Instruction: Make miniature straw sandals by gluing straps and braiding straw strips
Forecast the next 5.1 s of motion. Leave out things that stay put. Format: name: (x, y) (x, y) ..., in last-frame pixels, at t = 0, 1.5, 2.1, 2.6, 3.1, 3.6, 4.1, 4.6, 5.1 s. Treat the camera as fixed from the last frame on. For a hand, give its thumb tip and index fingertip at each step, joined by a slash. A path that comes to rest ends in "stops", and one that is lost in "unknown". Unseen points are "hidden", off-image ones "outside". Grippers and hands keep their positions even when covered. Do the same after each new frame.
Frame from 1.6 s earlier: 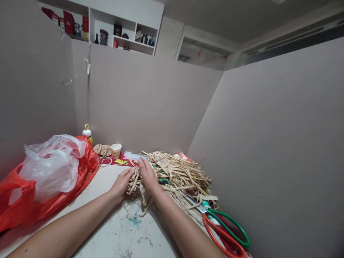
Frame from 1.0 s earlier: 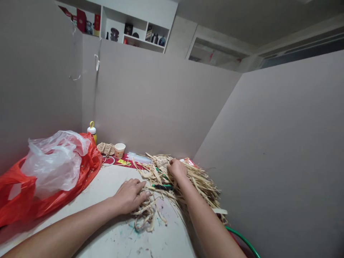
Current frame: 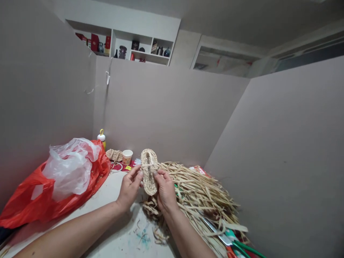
miniature woven straw sandal: (149, 171) (145, 180) (140, 184) (140, 184) (138, 170) (150, 173) (148, 180) (150, 190) (151, 194)
left hand: (143, 172)/(142, 165) (146, 165)/(144, 154) (144, 163)/(141, 157) (144, 166)/(141, 156) (140, 161)/(138, 151) (148, 172)/(148, 160) (149, 170)/(146, 159) (152, 173)/(149, 163) (152, 174)/(148, 166)
right hand: (155, 171)/(158, 173) (146, 184)/(145, 172) (144, 185)/(142, 176) (144, 185)/(142, 177) (164, 171)/(162, 170) (151, 178)/(149, 183) (160, 173)/(156, 178) (156, 173)/(154, 173) (156, 174)/(153, 177)

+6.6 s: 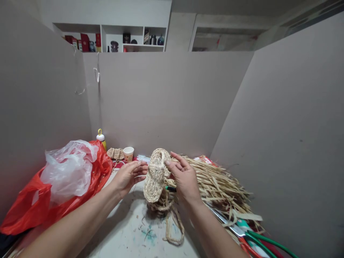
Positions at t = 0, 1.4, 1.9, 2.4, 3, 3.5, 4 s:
miniature woven straw sandal: (156, 174) (152, 167) (151, 164) (148, 167) (147, 171) (149, 172) (159, 163)
left hand: (142, 162)/(146, 163) (151, 172)/(151, 169) (149, 171)/(148, 165) (144, 165)/(144, 165) (146, 168)/(144, 170) (147, 168)/(146, 170) (153, 175)/(151, 178)
right hand: (166, 160)/(170, 153) (157, 167)/(156, 166) (154, 169)/(152, 167) (151, 172)/(148, 169) (153, 170)/(151, 173) (154, 170)/(154, 173) (163, 164)/(162, 167)

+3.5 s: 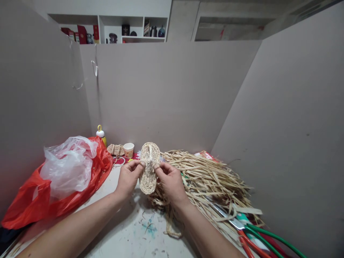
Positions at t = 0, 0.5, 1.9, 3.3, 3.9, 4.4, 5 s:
miniature woven straw sandal: (149, 168) (159, 159) (150, 150) (157, 168) (183, 150) (194, 155) (194, 155)
tangled bundle of braided straw: (160, 199) (160, 199) (160, 199) (160, 199) (160, 199) (160, 199) (157, 192)
left hand: (147, 164)/(146, 166) (153, 171)/(151, 174) (149, 169)/(147, 167) (156, 176)/(157, 172) (143, 169)/(144, 166) (139, 167)/(135, 178) (139, 170)/(142, 170)
right hand: (154, 165)/(154, 169) (163, 159)/(162, 163) (148, 174)/(149, 168) (165, 159)/(164, 160) (192, 146)/(192, 149) (183, 154)/(186, 152) (165, 195)/(157, 192)

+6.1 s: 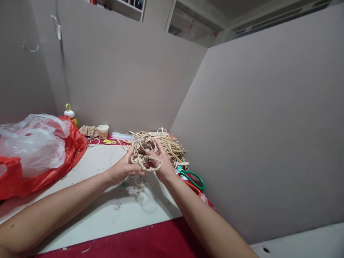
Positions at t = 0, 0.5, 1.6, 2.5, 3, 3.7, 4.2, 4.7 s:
tangled bundle of braided straw: (145, 154) (144, 154) (149, 166) (153, 178) (160, 187) (143, 181) (146, 188) outside
left hand: (146, 167)/(142, 143) (147, 159)/(148, 156) (151, 175)/(148, 172) (158, 193)/(156, 166) (161, 197)/(168, 173) (145, 165)/(150, 171) (149, 173)/(153, 180) (151, 172)/(159, 180)
right hand: (145, 150)/(149, 137) (151, 170)/(156, 145) (175, 158)/(173, 148) (155, 172)/(153, 163) (157, 188)/(158, 165) (138, 180)/(144, 167) (143, 189)/(143, 176) (248, 227)/(254, 250)

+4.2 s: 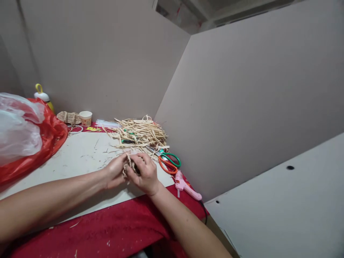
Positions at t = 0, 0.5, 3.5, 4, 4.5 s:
tangled bundle of braided straw: (131, 168) (203, 207) hidden hidden hidden
left hand: (133, 155)/(137, 160) (136, 153)/(142, 161) (127, 128)/(127, 132) (111, 126)/(105, 131) (114, 135)/(115, 131)
right hand: (128, 168)/(128, 158) (207, 184)/(209, 199) unknown

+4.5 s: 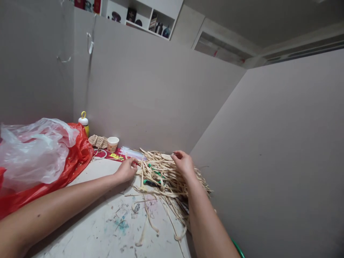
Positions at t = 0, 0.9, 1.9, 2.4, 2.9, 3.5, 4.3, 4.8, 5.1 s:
small bunch of flat straw strips: hidden hidden (160, 184) (141, 174) (143, 175) (145, 175) (156, 175) (165, 174) (155, 180)
left hand: (137, 169)/(139, 164) (142, 158)/(144, 153) (157, 159)/(158, 164) (153, 156)/(152, 163) (153, 155)/(154, 161) (153, 159)/(153, 165) (156, 165)/(148, 175) (152, 161)/(154, 159) (158, 167)/(158, 173)

